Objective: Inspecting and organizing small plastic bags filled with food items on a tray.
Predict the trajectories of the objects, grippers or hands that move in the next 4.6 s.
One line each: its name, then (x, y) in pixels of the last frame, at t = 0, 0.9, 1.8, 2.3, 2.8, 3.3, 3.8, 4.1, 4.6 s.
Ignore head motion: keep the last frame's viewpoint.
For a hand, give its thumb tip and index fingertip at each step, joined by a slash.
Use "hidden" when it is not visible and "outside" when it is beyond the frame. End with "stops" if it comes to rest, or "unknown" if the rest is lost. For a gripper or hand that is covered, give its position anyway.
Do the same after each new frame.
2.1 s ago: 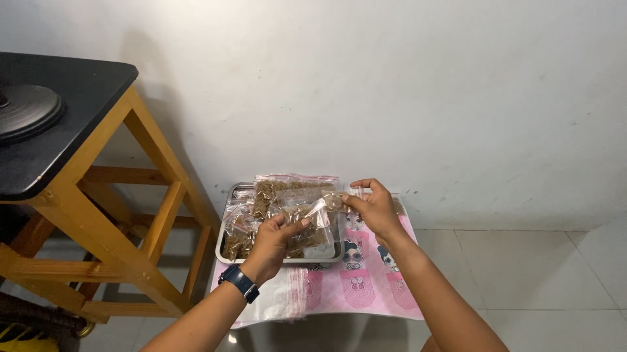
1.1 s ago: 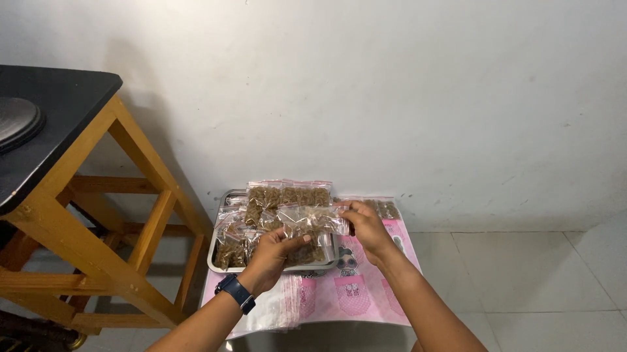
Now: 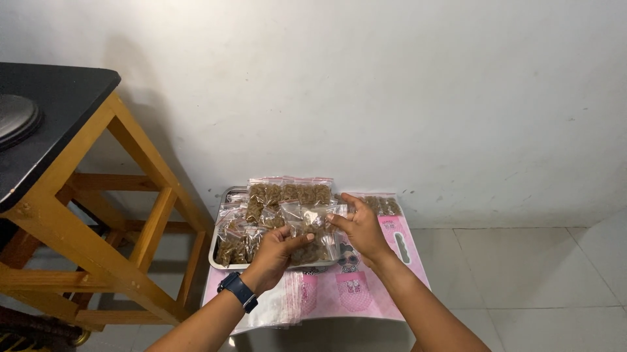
left hand: (308, 238)/(310, 234) (311, 242)/(305, 242) (311, 240)/(309, 240) (306, 234)/(310, 235) (305, 232)/(307, 236) (305, 232)/(310, 235) (298, 223)/(296, 237) (297, 222)/(299, 235) (299, 222)/(305, 232)
right hand: (330, 219)/(342, 195) (334, 223)/(333, 192) (332, 228)/(333, 196) (330, 225)/(335, 196) (330, 227)/(335, 197) (329, 228)/(335, 197) (344, 215)/(344, 206) (333, 226)/(337, 226) (325, 234)/(327, 229)

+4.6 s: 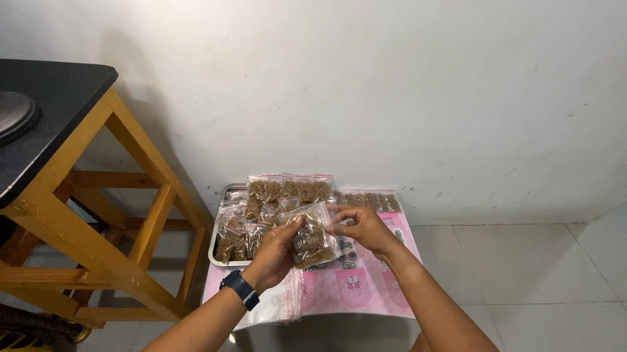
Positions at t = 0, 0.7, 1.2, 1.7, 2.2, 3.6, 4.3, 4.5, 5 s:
right hand: (325, 231)/(327, 226) (322, 239)/(319, 230) (320, 240)/(316, 239) (317, 249)/(314, 243) (315, 243)/(323, 237) (318, 243)/(320, 224) (326, 249)/(327, 225) (327, 246)/(328, 222) (326, 237)/(328, 222)

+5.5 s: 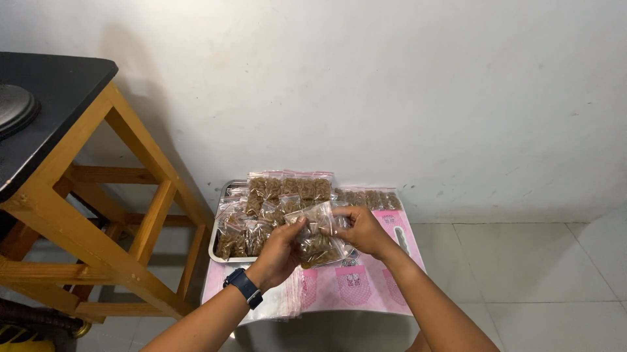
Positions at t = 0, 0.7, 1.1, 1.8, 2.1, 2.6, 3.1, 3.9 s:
clear zip bag of brown food packets: (316, 235) (318, 236) (317, 235) (312, 230) (314, 230) (312, 230) (310, 228) (308, 213)
left hand: (303, 216)/(311, 229) (307, 218)/(313, 232) (312, 228)/(316, 233) (306, 224)/(310, 226) (306, 226)/(310, 228) (305, 226)/(307, 226) (304, 222)/(305, 228) (292, 215)/(296, 222)
right hand: (325, 234)/(323, 220) (323, 235)/(324, 223) (325, 229)/(327, 213) (329, 230)/(333, 223) (328, 224)/(332, 215) (331, 220)/(339, 221) (328, 219)/(335, 219) (316, 217)/(316, 219)

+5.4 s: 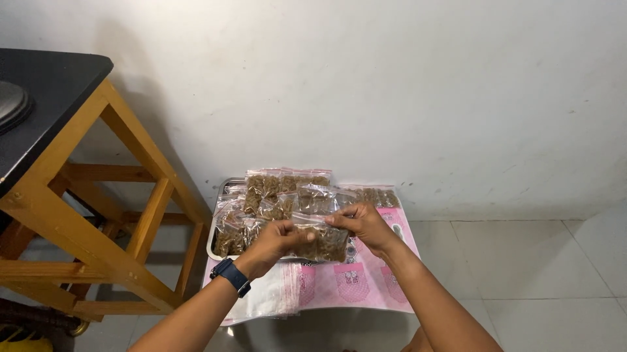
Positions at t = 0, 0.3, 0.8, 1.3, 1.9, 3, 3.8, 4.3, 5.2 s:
clear zip bag of brown food packets: (321, 227) (319, 229) (309, 219) (310, 216) stops
left hand: (311, 235)/(309, 232) (310, 231)/(312, 225) (305, 219)/(305, 216) (302, 217)/(304, 214) (304, 220)/(304, 215) (317, 238)/(307, 228) (311, 232)/(303, 216) (305, 222)/(302, 215) (305, 220)/(302, 218)
right hand: (329, 220)/(332, 221) (327, 223)/(329, 223) (319, 236)/(321, 221) (314, 234)/(319, 218) (318, 225)/(320, 214) (319, 226)/(323, 209) (322, 216)/(322, 204) (326, 212)/(326, 204) (325, 223)/(326, 204)

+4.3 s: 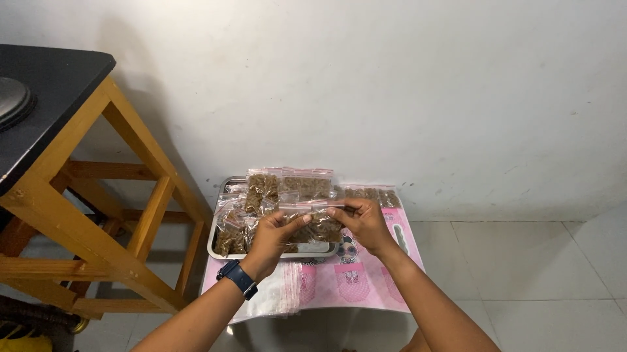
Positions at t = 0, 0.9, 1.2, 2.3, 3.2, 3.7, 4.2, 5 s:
clear zip bag of brown food packets: (310, 212) (310, 212) (310, 210) (313, 216) (315, 221) (316, 222) stops
left hand: (307, 221)/(305, 215) (308, 219)/(304, 218) (307, 217)/(303, 220) (303, 216)/(302, 212) (290, 207)/(298, 209) (291, 206)/(298, 209) (288, 209)/(297, 202) (280, 207)/(290, 198)
right hand: (328, 212)/(328, 204) (328, 222)/(329, 204) (320, 233)/(324, 202) (332, 210)/(332, 204) (340, 206)/(335, 200) (344, 208)/(336, 201) (349, 207)/(341, 199) (353, 206)/(346, 199)

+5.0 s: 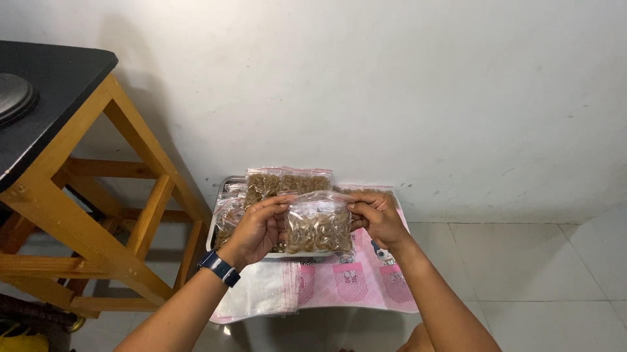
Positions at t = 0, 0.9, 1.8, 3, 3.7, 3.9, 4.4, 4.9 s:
clear zip bag of brown food packets: (318, 224) (317, 226) (311, 221) (335, 216) (319, 216) (316, 217) (315, 222) (317, 224)
left hand: (279, 207)/(290, 198) (297, 218)/(292, 204) (301, 221)/(293, 201) (306, 247)/(336, 221) (311, 222)/(304, 210) (308, 224)/(301, 209) (309, 229)/(306, 212) (305, 227)/(301, 206)
right hand: (353, 207)/(346, 200) (352, 208)/(344, 208) (348, 214)/(339, 203) (351, 201)/(347, 187) (341, 205)/(342, 190) (336, 207)/(338, 190) (325, 218)/(328, 202) (326, 222)/(330, 195)

